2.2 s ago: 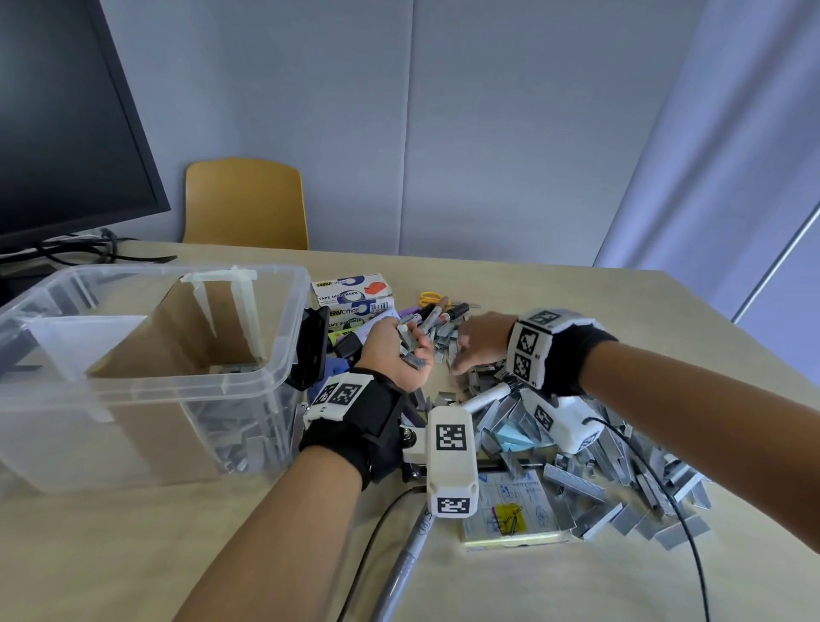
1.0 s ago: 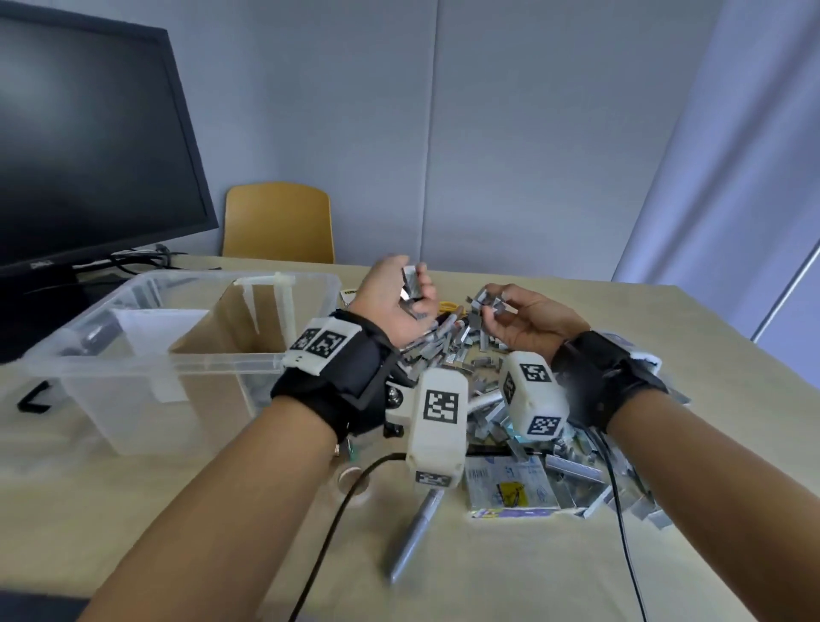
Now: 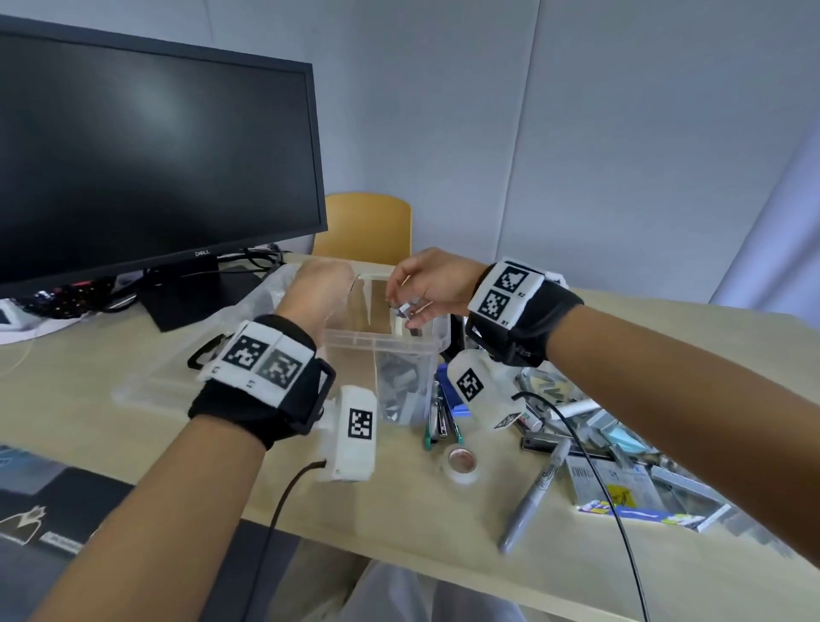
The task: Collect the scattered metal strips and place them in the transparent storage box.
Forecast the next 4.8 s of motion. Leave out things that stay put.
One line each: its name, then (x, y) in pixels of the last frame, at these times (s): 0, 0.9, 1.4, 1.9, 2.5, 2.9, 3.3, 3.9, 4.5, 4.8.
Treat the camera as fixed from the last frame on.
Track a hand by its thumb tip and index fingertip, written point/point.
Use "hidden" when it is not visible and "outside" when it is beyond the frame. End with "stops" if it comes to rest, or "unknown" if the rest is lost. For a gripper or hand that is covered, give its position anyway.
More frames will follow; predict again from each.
bunch of metal staple strips: hidden hidden hidden hidden (515, 357) (502, 354) (498, 354) (521, 358) (514, 359) (522, 363)
left hand: (344, 270)/(356, 274) (469, 248)/(486, 250) (547, 324)/(561, 323) (518, 339)/(533, 334) (510, 340)/(522, 335) (501, 338)/(505, 332) (494, 336)/(508, 333) (517, 339)/(535, 338) (508, 338)/(522, 337) (520, 342)/(534, 341)
right hand: (393, 306)/(390, 300) (544, 305)/(527, 306) (570, 366)/(557, 359) (557, 374)/(548, 367) (550, 333)/(543, 333) (539, 383)/(540, 368) (547, 373)/(549, 369) (557, 336)/(561, 340) (562, 388)/(560, 383) (562, 346)/(562, 347)

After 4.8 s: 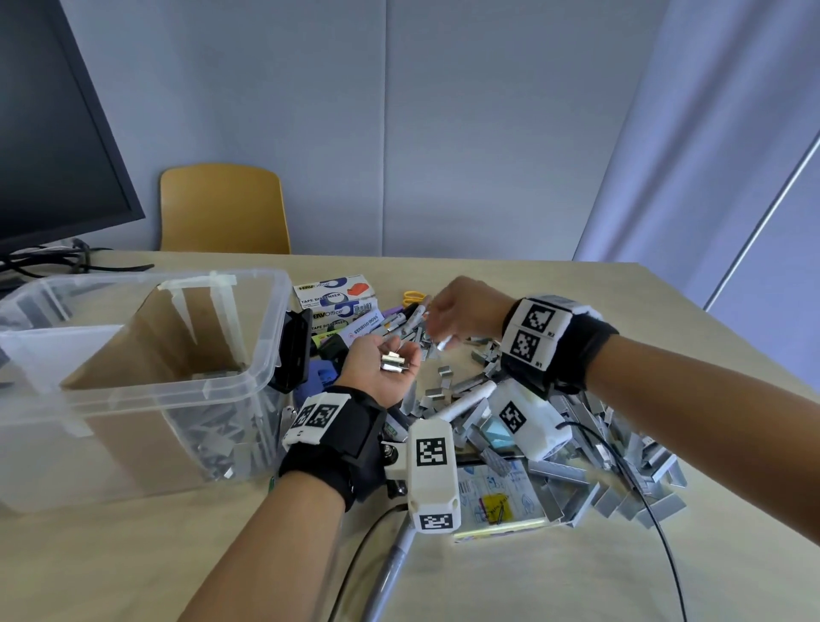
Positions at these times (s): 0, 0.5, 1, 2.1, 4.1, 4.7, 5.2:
bunch of metal staple strips: (393, 362) (389, 355) (387, 355) (488, 329) (469, 344) (455, 303) (265, 228)
bunch of metal staple strips: hidden hidden hidden hidden (535, 320) (452, 291) (360, 259)
left hand: (390, 337)/(402, 335) (391, 334)/(400, 328) (386, 339)/(399, 330) (503, 321)/(492, 330) (474, 346)/(472, 349) (463, 306)/(474, 313) (289, 234)/(293, 238)
right hand: (434, 337)/(432, 339) (441, 372)/(430, 365) (452, 361)/(449, 362) (553, 360)/(527, 356) (516, 303)/(521, 313) (503, 346)/(522, 339) (358, 253)/(370, 256)

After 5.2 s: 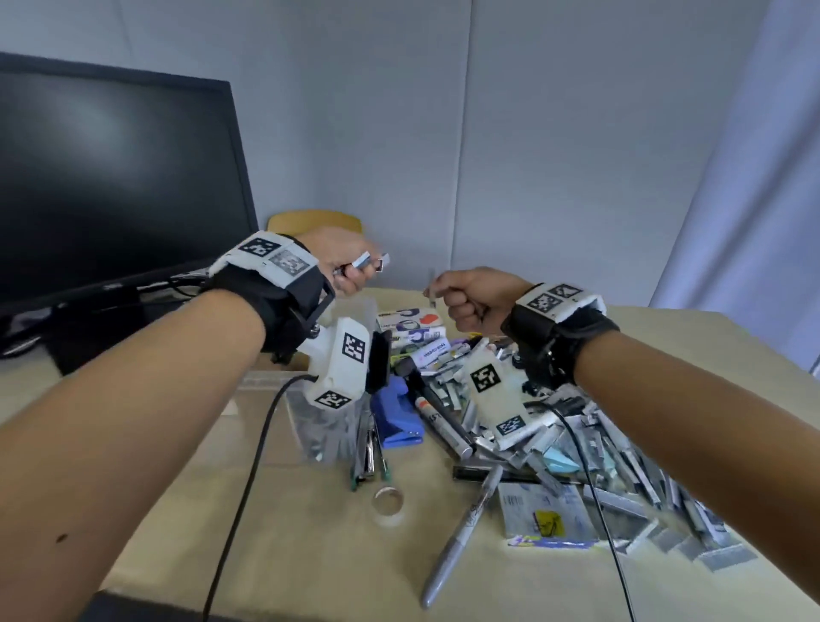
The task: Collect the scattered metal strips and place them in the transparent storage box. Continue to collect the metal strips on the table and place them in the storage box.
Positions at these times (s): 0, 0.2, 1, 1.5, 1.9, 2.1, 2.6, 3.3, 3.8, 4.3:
bunch of metal staple strips: (364, 263) (313, 284) (312, 313) hidden hidden hidden hidden hidden hidden hidden
bunch of metal staple strips: (433, 290) (365, 280) (336, 267) (318, 287) (279, 327) hidden hidden hidden hidden hidden
left hand: (380, 268)/(385, 271) (321, 291)/(322, 293) (327, 312)/(316, 315) (282, 282)/(285, 286) (231, 337)/(245, 333) (226, 340)/(245, 336) (317, 233)/(344, 240) (425, 383)/(442, 376) (426, 393)/(440, 389) (432, 388)/(449, 381)
right hand: (432, 285)/(442, 288) (361, 273)/(374, 272) (333, 257)/(343, 262) (313, 282)/(318, 290) (278, 334)/(301, 346) (281, 338)/(302, 348) (410, 290)/(408, 301) (485, 412)/(484, 411) (476, 395)/(458, 391) (492, 390)/(487, 396)

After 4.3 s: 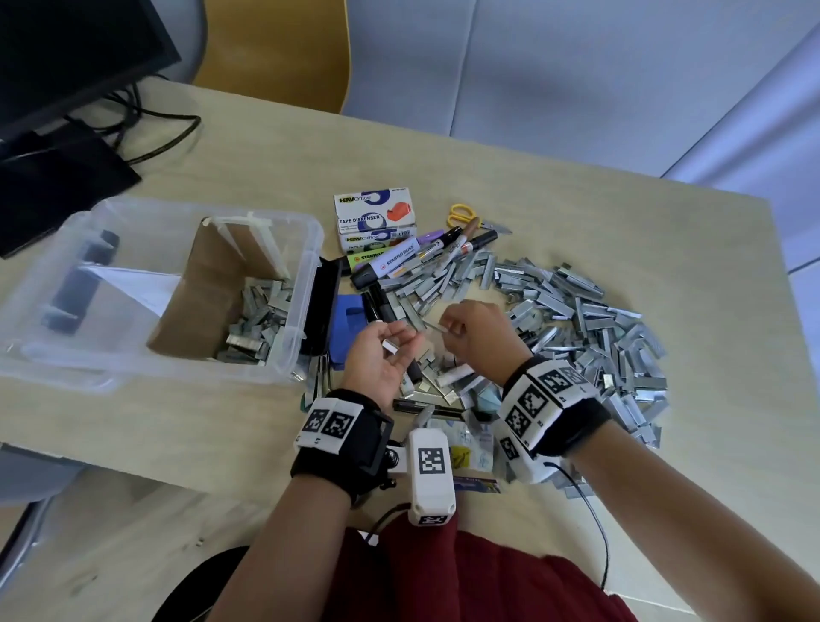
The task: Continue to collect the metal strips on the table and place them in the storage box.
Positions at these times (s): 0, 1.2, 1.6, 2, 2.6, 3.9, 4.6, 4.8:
bunch of metal staple strips: (389, 348) (400, 362) (420, 361) (412, 354) (416, 350) (403, 351) (421, 355) (414, 352)
left hand: (386, 322)/(402, 325) (394, 328)/(410, 336) (424, 331)/(431, 343) (411, 325)/(420, 331) (416, 315)/(424, 325) (416, 322)/(414, 330) (424, 321)/(431, 334) (426, 316)/(423, 332)
right hand: (447, 330)/(443, 329) (439, 342)/(442, 334) (457, 295)/(466, 306) (452, 332)/(456, 321) (462, 318)/(471, 315) (442, 355)/(430, 348) (447, 309)/(440, 305) (460, 358)/(457, 352)

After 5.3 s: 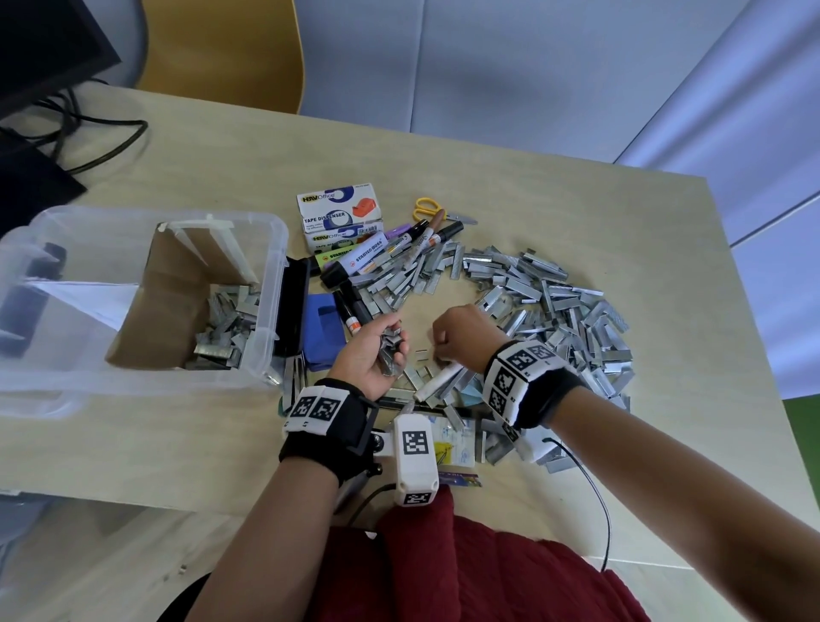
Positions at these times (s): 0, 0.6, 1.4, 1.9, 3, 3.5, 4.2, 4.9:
bunch of metal staple strips: (389, 348) (390, 350) (399, 342) (390, 348) (425, 306) (425, 311) (419, 321) hidden
bunch of metal staple strips: hidden hidden hidden hidden (485, 305) (481, 308) (522, 289) hidden
left hand: (400, 314)/(397, 328) (396, 317)/(403, 328) (400, 308)/(409, 320) (393, 317)/(399, 328) (432, 278)/(436, 289) (434, 282)/(439, 294) (433, 291)/(435, 298) (481, 324)/(457, 310)
right hand: (439, 346)/(440, 346) (414, 308)/(419, 316) (423, 296)/(423, 301) (444, 336)/(435, 338) (491, 312)/(473, 293) (474, 303)/(468, 296) (521, 266)/(517, 273) (529, 299)/(552, 326)

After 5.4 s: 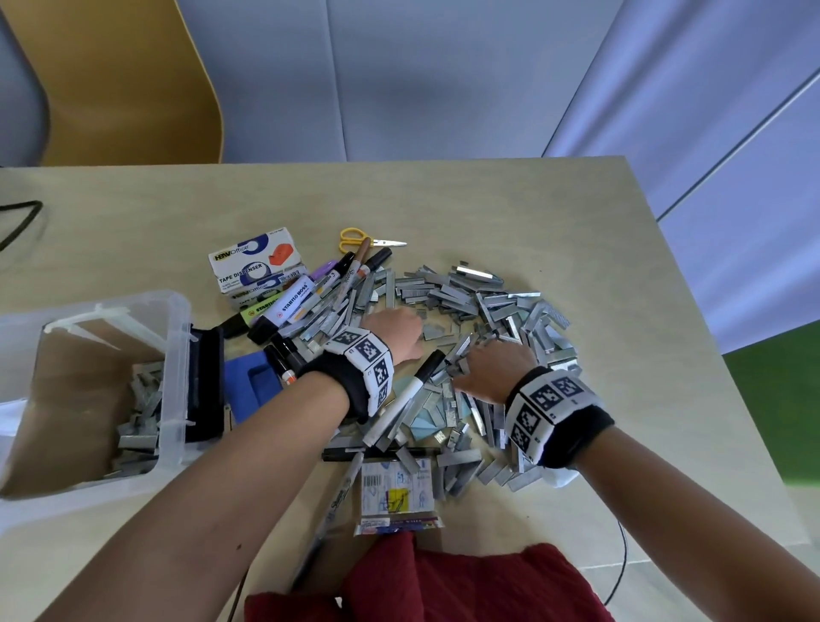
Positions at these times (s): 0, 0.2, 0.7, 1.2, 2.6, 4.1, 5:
bunch of metal staple strips: hidden hidden (255, 294) (88, 387) hidden hidden hidden
bunch of metal staple strips: hidden hidden (392, 344) (178, 355) hidden hidden hidden
white marker with black cap: (402, 401) (402, 401) (402, 401) (402, 401) (402, 401) (365, 361) (348, 403)
left hand: (421, 336)/(406, 332) (410, 331)/(394, 342) (259, 266)/(255, 283) (101, 352)/(85, 361) (200, 302)/(220, 305) (387, 351)/(393, 358) (408, 393)/(391, 372)
right hand: (449, 370)/(485, 384) (454, 345)/(475, 374) (368, 302)/(372, 329) (152, 316)/(143, 341) (313, 307)/(294, 325) (425, 377)/(432, 378) (432, 383)/(425, 371)

